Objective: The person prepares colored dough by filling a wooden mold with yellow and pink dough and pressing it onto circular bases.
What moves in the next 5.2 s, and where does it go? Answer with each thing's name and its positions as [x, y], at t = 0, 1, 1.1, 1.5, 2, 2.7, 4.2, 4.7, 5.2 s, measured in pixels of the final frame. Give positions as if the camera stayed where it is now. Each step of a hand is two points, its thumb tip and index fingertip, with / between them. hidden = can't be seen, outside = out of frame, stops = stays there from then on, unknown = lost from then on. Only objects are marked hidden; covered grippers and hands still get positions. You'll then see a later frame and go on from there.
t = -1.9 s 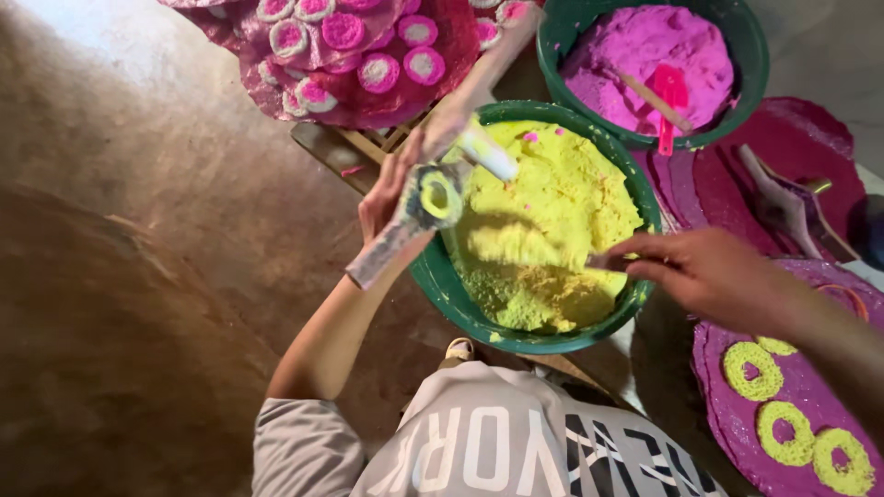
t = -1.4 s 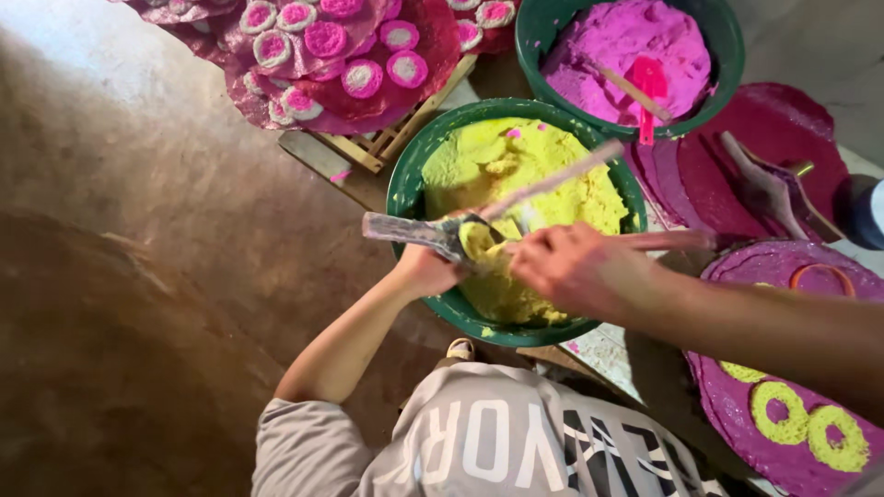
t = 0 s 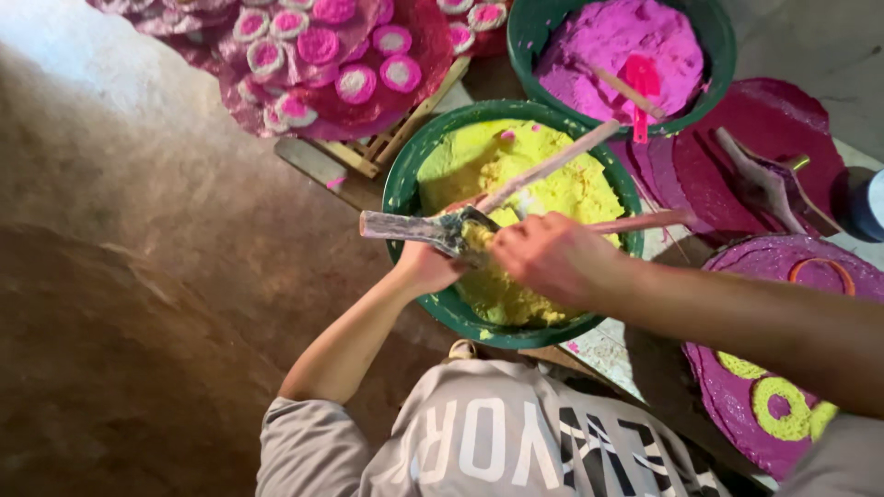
wooden dough press with brass barrel: [467, 228] [439, 180] [432, 180] [470, 198] [648, 370] [781, 399] outside outside [764, 363]
wooden-handled dough spatula: [594, 229] [503, 227] [496, 239] [496, 293] stops
orange plastic ring: [822, 277] [822, 277] [822, 277] [822, 277] [822, 277] [822, 277] [728, 290] [713, 293] [704, 300]
left hand: [483, 256]/[482, 197] [455, 197]/[445, 165] [442, 173]/[431, 143] [487, 246]/[489, 210] [622, 390]/[627, 368] [706, 358]/[734, 346] [681, 338]/[711, 318] [684, 331]/[697, 321] [742, 252]/[777, 249]
right hand: [524, 255]/[511, 235] [512, 242]/[509, 222] [513, 264]/[509, 247] [549, 262]/[564, 193] [756, 448]/[847, 394] outside/[774, 444] outside/[860, 445] outside/[869, 438] [863, 448]/[767, 422]

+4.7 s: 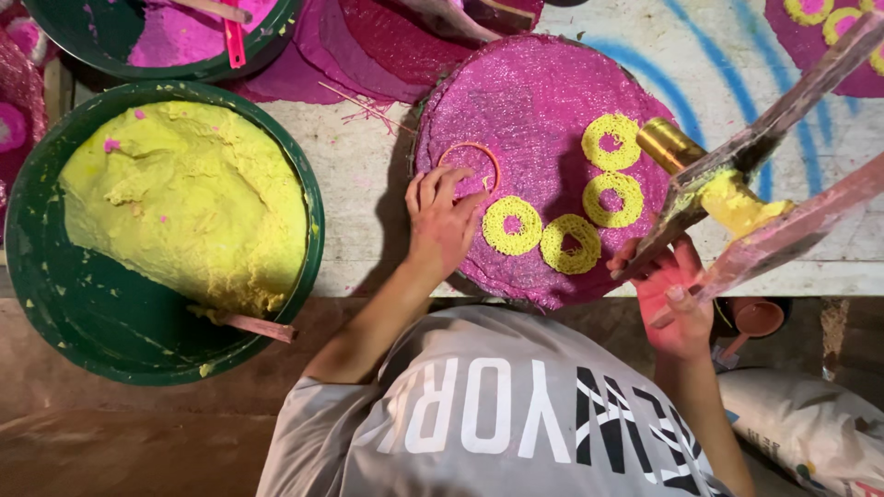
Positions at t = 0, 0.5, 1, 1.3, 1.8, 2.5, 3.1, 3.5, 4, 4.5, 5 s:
wooden dough press with brass barrel: [721, 193] [546, 212] [522, 158] [487, 150] [501, 146] [562, 137] [746, 166] [767, 189] [615, 174] [573, 147] [562, 133]
orange plastic ring: [468, 173] [467, 182] [467, 192] [467, 192] [467, 192] [467, 192] [491, 183] [543, 185] [554, 176] stops
left hand: [479, 213]/[486, 195] [433, 144]/[480, 101] [386, 120]/[390, 77] [326, 107]/[352, 90] [356, 90]/[387, 81] [425, 81]/[468, 59] [491, 220]/[485, 130] [535, 219]/[556, 129] [476, 77]/[541, 76] [456, 82]/[475, 92] [455, 59]/[469, 72]
right hand: [673, 292]/[656, 223] [639, 254]/[574, 262] [598, 145]/[592, 206] [539, 156]/[573, 207] [547, 157]/[577, 189] [637, 152]/[641, 187] [833, 244]/[698, 223] [843, 265]/[714, 246] [673, 180]/[641, 224] [618, 155]/[626, 191] [603, 150]/[609, 170]

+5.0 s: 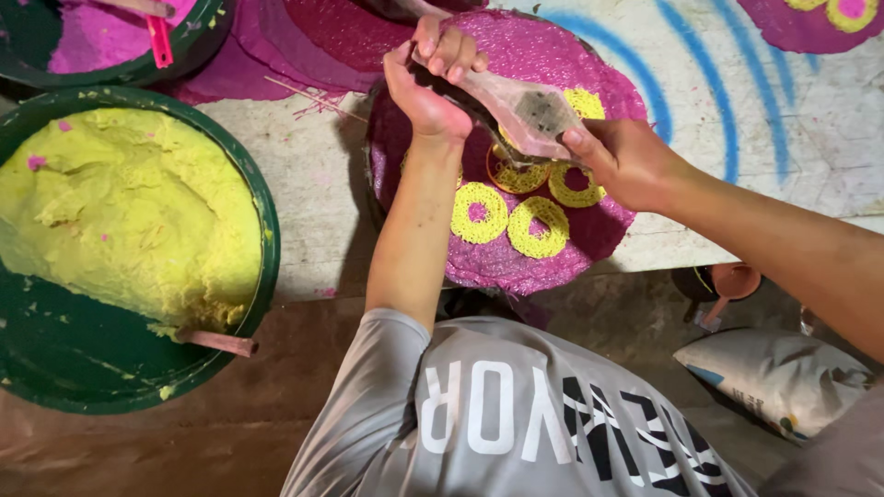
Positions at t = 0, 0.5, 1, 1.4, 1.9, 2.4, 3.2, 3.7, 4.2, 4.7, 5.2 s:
wooden dough press with brass barrel: [525, 119] [620, 96] [710, 172] [721, 183] [520, 289] [457, 488] outside outside outside outside [1, 318]
wooden-handled dough spatula: [210, 340] [210, 340] [210, 340] [210, 340] [210, 340] [210, 340] [210, 340] [28, 233] [192, 284] [164, 297] outside
orange plastic ring: [518, 163] [518, 163] [513, 167] [515, 146] [445, 113] stops
left hand: [407, 43]/[423, 57] [495, 59]/[524, 46] [508, 208]/[510, 112] [503, 188]/[501, 85] [582, 327]/[584, 317] [428, 457]/[455, 398] outside outside outside outside [53, 308]/outside
right hand: [568, 135]/[577, 155] [679, 119]/[681, 151] [765, 237]/[668, 204] [772, 251]/[672, 228] [594, 363]/[614, 286] outside/[555, 459] [42, 325]/outside [66, 214]/[78, 200] [184, 274]/[151, 260] [197, 286]/[188, 271] [37, 272]/[5, 261]

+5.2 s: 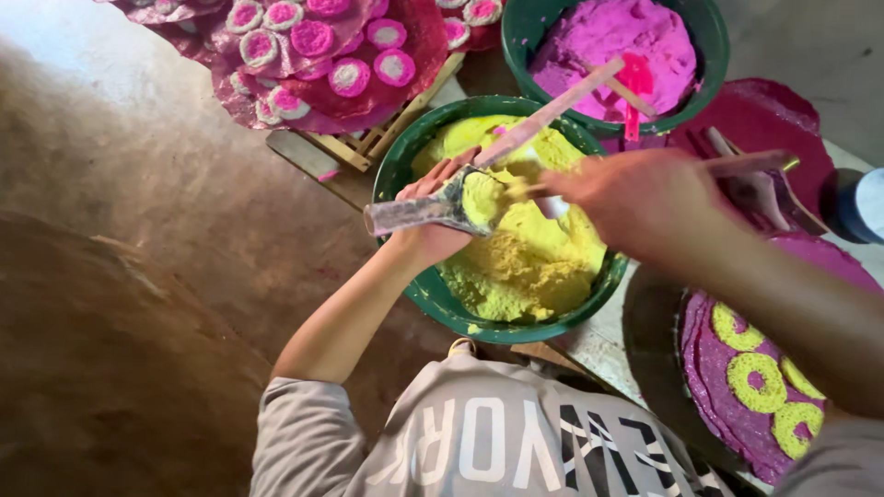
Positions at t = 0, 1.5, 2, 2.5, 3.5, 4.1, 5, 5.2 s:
wooden dough press with brass barrel: [470, 197] [455, 197] [449, 198] [418, 174] [476, 174] [689, 393] outside outside
wooden-handled dough spatula: [622, 177] [593, 188] [620, 191] [489, 180] [555, 280] stops
round tray covered in pink mesh: [787, 352] [787, 352] [787, 352] [787, 352] [787, 352] [787, 352] [710, 326] [737, 335]
left hand: [494, 213]/[480, 152] [477, 220]/[455, 151] [455, 222]/[460, 157] [441, 181]/[417, 142] [470, 234]/[478, 209] [652, 403]/[664, 387] [644, 229]/[641, 219] [624, 278]/[606, 250]
right hand: [588, 197]/[557, 179] [518, 214]/[511, 203] [532, 220]/[527, 211] [517, 211]/[500, 178] [584, 201]/[594, 125] [777, 470]/[853, 445] outside/[870, 415] outside/[879, 414]

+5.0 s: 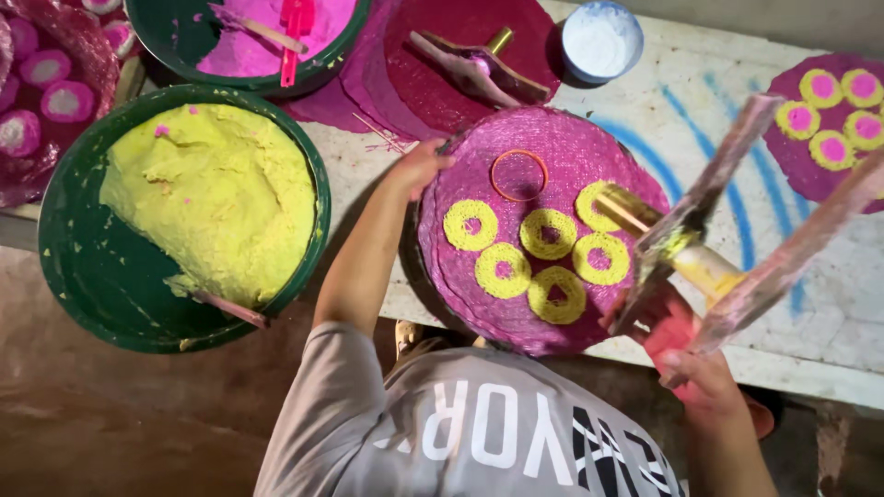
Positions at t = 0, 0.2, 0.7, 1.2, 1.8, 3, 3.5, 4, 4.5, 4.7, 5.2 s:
wooden dough press with brass barrel: [688, 255] [702, 247] [693, 248] [601, 255] [575, 225] [552, 230] [705, 249] [712, 263] [602, 220] [582, 183] [566, 179]
orange plastic ring: [519, 175] [519, 175] [527, 215] [509, 230] [505, 244] [505, 244] [515, 246] [544, 198] [536, 206] stops
round tray covered in pink mesh: [544, 229] [560, 231] [570, 224] stops
left hand: [456, 160]/[458, 148] [456, 216]/[436, 194] [498, 256]/[514, 231] [498, 219]/[504, 176] [439, 153]/[470, 139] [452, 152]/[475, 146] [508, 286]/[520, 204] [532, 234]/[547, 152] [496, 116]/[576, 99] [470, 93]/[502, 102] [477, 119]/[486, 128]
right hand: [667, 362]/[639, 278] [675, 349]/[647, 272] [668, 350]/[644, 268] [663, 336]/[599, 285] [656, 238]/[647, 257] [606, 241]/[618, 293] [816, 300]/[708, 300] [817, 321]/[710, 312] [663, 246]/[631, 292] [633, 190]/[627, 241] [604, 192]/[625, 232]

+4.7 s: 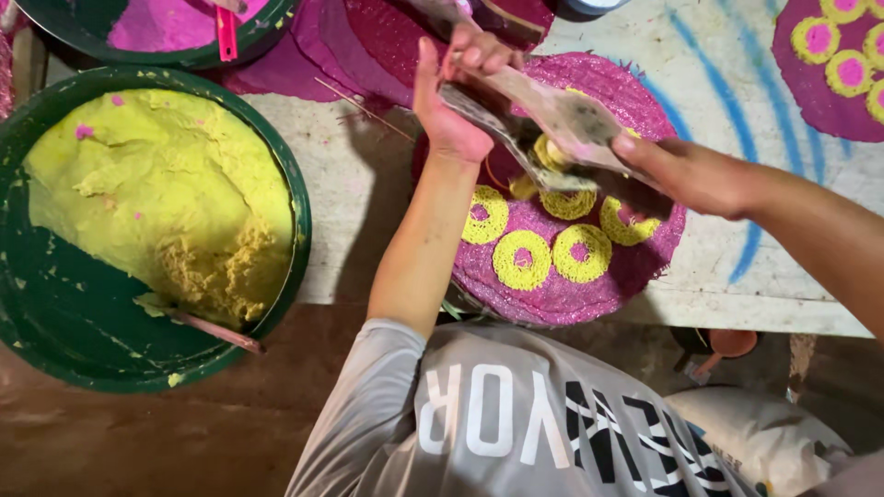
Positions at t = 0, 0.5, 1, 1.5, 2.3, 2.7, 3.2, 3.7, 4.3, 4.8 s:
wooden dough press with brass barrel: [564, 141] [544, 134] [523, 126] [672, 104] [755, 251] [759, 253] [756, 252] [751, 253] [745, 252] [742, 252]
orange plastic ring: [508, 166] [508, 166] [508, 166] [508, 160] [508, 164] [507, 166] [506, 165] [505, 164] [505, 162] [500, 117]
left hand: [418, 41]/[461, 50] [431, 69]/[445, 80] [412, 42]/[427, 57] [545, 134]/[531, 110] [537, 158]/[532, 159] [521, 159]/[522, 156] [497, 188]/[530, 172] [493, 188]/[521, 164] [501, 200]/[498, 112] [499, 155]/[481, 54]
right hand: [622, 142]/[615, 196] [589, 147]/[612, 186] [570, 143]/[578, 180] [727, 144]/[681, 180] [791, 328]/[710, 265] [789, 325]/[710, 267] [787, 325]/[709, 270] [779, 326]/[703, 274] [774, 324]/[697, 272] [767, 323]/[691, 272]

